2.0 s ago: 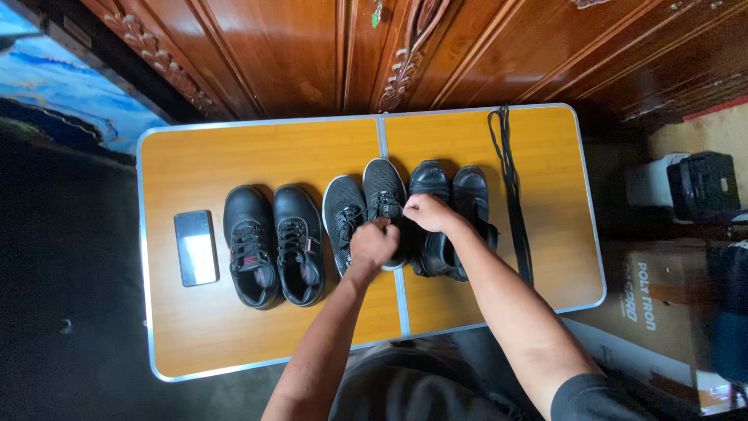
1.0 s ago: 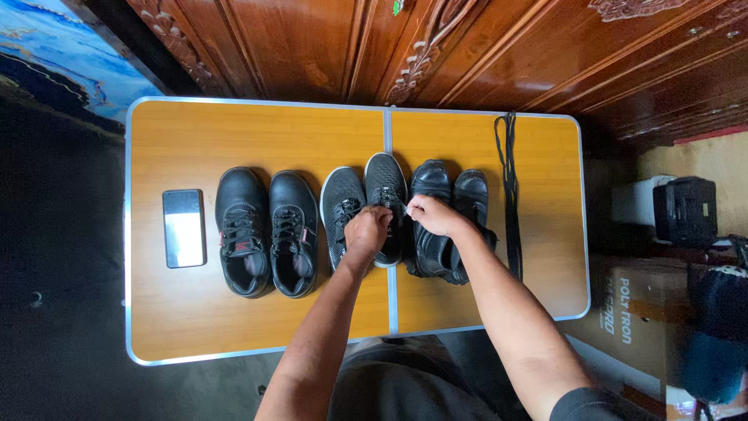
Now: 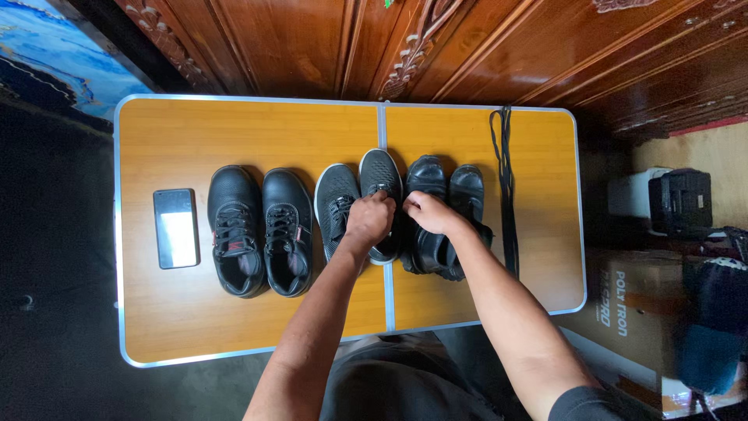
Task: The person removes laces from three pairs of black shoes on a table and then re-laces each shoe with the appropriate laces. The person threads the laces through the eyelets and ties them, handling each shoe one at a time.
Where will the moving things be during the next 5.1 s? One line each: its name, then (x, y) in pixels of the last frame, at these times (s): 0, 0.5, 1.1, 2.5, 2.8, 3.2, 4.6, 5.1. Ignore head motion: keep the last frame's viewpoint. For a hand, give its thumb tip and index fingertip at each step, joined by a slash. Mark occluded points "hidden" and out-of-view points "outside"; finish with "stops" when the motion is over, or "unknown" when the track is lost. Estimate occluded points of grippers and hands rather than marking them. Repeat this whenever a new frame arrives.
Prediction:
black sneaker shoelace: (389, 195) (394, 205) (404, 205) (381, 192) (381, 193) (382, 194) (409, 196) (380, 209)
left hand: (392, 208)/(388, 211) (391, 208)/(392, 208) (369, 198)/(371, 187) (378, 209)/(368, 205) (376, 208)/(369, 203) (367, 205)/(366, 207) stops
right hand: (405, 208)/(407, 209) (400, 213)/(399, 205) (434, 210)/(435, 212) (393, 206)/(394, 197) (394, 204)/(394, 204) (391, 200)/(395, 199) (422, 170)/(413, 172) (371, 192)/(368, 188)

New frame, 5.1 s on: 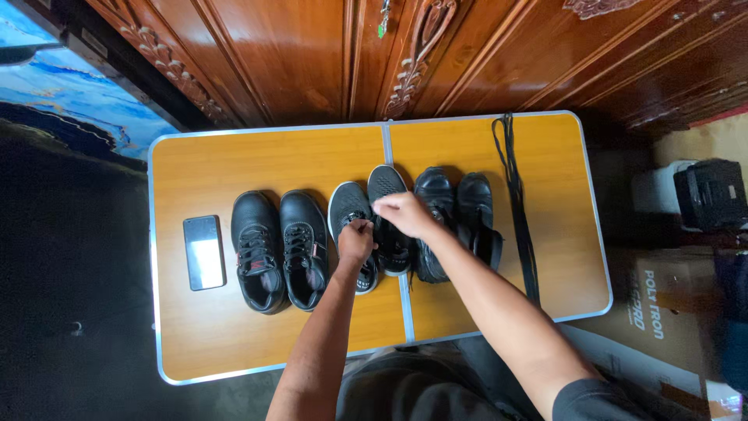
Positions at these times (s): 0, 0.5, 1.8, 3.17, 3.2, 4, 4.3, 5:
black mesh sneaker with white sole: (390, 222) (387, 213) (387, 210) (397, 215) (396, 214) (406, 224) stops
black sneaker shoelace: (385, 223) (378, 219) (377, 221) (389, 204) (389, 204) (393, 213) (403, 201) (408, 200)
left hand: (371, 223)/(370, 224) (371, 223)/(371, 225) (372, 223)/(371, 225) (358, 194)/(365, 197) (360, 195)/(367, 198) (378, 200)/(383, 205) (390, 199)/(393, 193) (404, 195)/(406, 191)
right hand: (375, 207)/(372, 204) (382, 224)/(383, 222) (382, 223)/(387, 223) (398, 231)/(403, 220) (398, 230)/(402, 219) (403, 219)/(406, 230) (419, 198)/(414, 201) (423, 194)/(413, 194)

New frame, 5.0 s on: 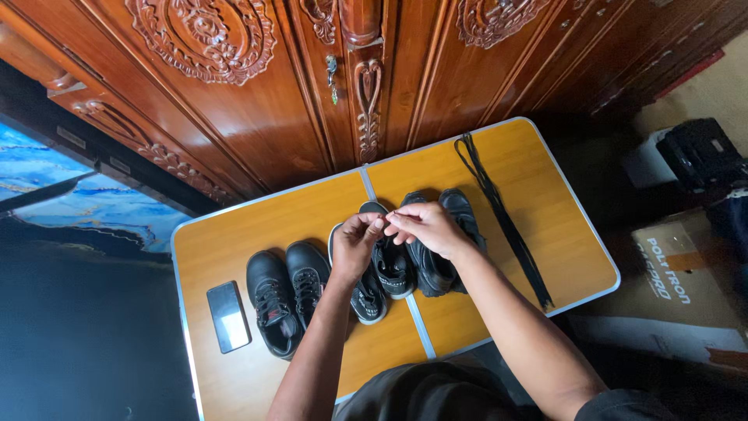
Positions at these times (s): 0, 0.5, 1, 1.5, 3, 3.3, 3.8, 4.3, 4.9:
black mesh sneaker with white sole: (389, 255) (389, 255) (389, 255) (389, 255) (384, 243) stops
black sneaker shoelace: (385, 227) (386, 226) (379, 244) (395, 247) (378, 239) stops
left hand: (380, 223)/(382, 220) (383, 224)/(373, 214) (374, 228)/(382, 228) (381, 247)/(376, 261) (379, 245)/(374, 246) stops
right hand: (395, 219)/(388, 220) (390, 222)/(387, 218) (385, 249)/(385, 251) (425, 225)/(417, 223) (390, 269)/(393, 271) (395, 269)/(397, 271) (386, 262)/(386, 261) (398, 258)/(393, 252) (373, 274)/(379, 267)

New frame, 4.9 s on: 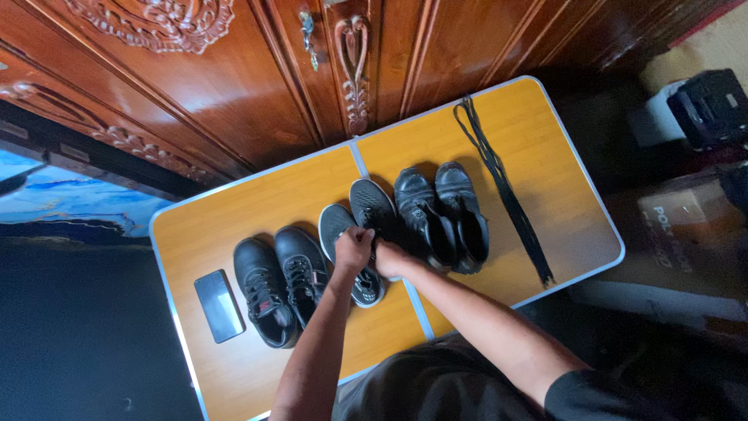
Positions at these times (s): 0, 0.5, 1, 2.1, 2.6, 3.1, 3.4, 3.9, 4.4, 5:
long flat black shoelace: (504, 187) (504, 187) (504, 187) (504, 187) (504, 187) (504, 187) (504, 187) (504, 187) (495, 201) (520, 202)
left hand: (372, 232)/(366, 235) (371, 233)/(367, 235) (371, 233)/(367, 237) (371, 292)/(373, 264) (402, 306)/(399, 264) (491, 289)/(489, 244) (528, 277)/(520, 233) (527, 266)/(521, 230) (529, 266)/(521, 237) (545, 240)/(520, 219)
right hand: (369, 257)/(375, 249) (365, 272)/(372, 241) (372, 274)/(378, 254) (375, 289)/(381, 260) (411, 291)/(406, 269) (510, 269)/(504, 251) (527, 260)/(522, 239) (539, 230)/(532, 232) (523, 230)/(523, 229) (538, 214)/(535, 203)

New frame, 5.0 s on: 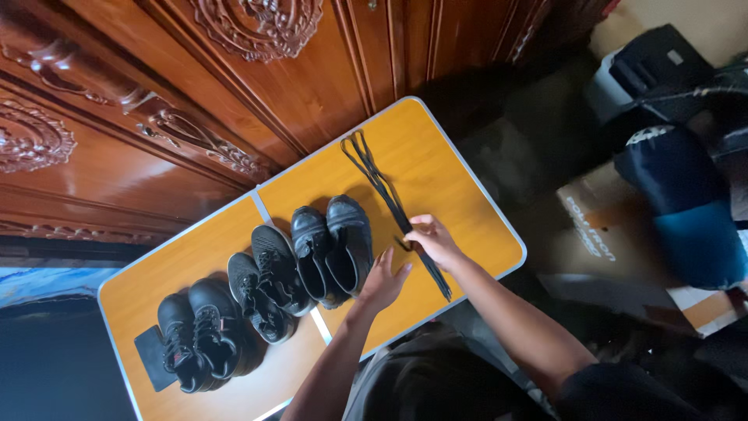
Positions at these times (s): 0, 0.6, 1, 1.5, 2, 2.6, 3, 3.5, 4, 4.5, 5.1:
long flat black shoelace: (400, 225) (374, 218) (390, 236) (349, 260) (349, 250) (341, 267) (346, 241) (356, 236) (359, 252) (343, 281) (311, 295)
left hand: (409, 263)/(390, 244) (390, 260)/(384, 248) (358, 293)/(366, 297) (354, 269)/(345, 272) (336, 279)/(326, 290) (344, 283)/(331, 280) (313, 292)/(306, 300) (306, 289)/(309, 304) (352, 302)/(352, 303) (310, 315)/(315, 316) (294, 326)/(296, 320)
right hand: (410, 236)/(412, 224) (381, 239)/(373, 225) (412, 205)/(406, 197) (360, 261)/(342, 247) (372, 232)/(353, 224) (357, 259)/(334, 254) (386, 203)/(366, 198) (375, 232)/(369, 217) (347, 271)/(339, 269) (347, 287)/(351, 282) (306, 315)/(314, 319)

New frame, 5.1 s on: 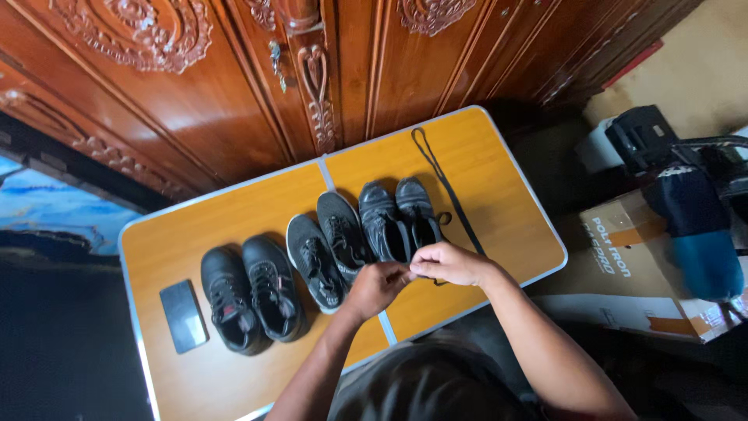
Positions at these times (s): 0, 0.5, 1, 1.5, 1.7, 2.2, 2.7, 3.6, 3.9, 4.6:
long flat black shoelace: (430, 248) (437, 217) (442, 202) (447, 147) (446, 174) (448, 203) (471, 178) (438, 186) (440, 185) (442, 190)
left hand: (413, 275)/(408, 272) (386, 246)/(376, 246) (382, 234)/(368, 230) (445, 238)/(429, 214) (429, 246)/(413, 222) (422, 235)/(414, 232) (457, 188)/(459, 191) (379, 238)/(371, 240) (375, 237)/(370, 241) (388, 232)/(377, 229)
right hand: (415, 269)/(416, 277) (438, 192)/(442, 194) (428, 117)/(428, 117) (453, 72)/(446, 81) (447, 114)/(443, 122) (446, 185)/(444, 193) (480, 141)/(474, 145) (387, 209)/(388, 211) (384, 218)/(386, 217) (392, 216)/(392, 218)

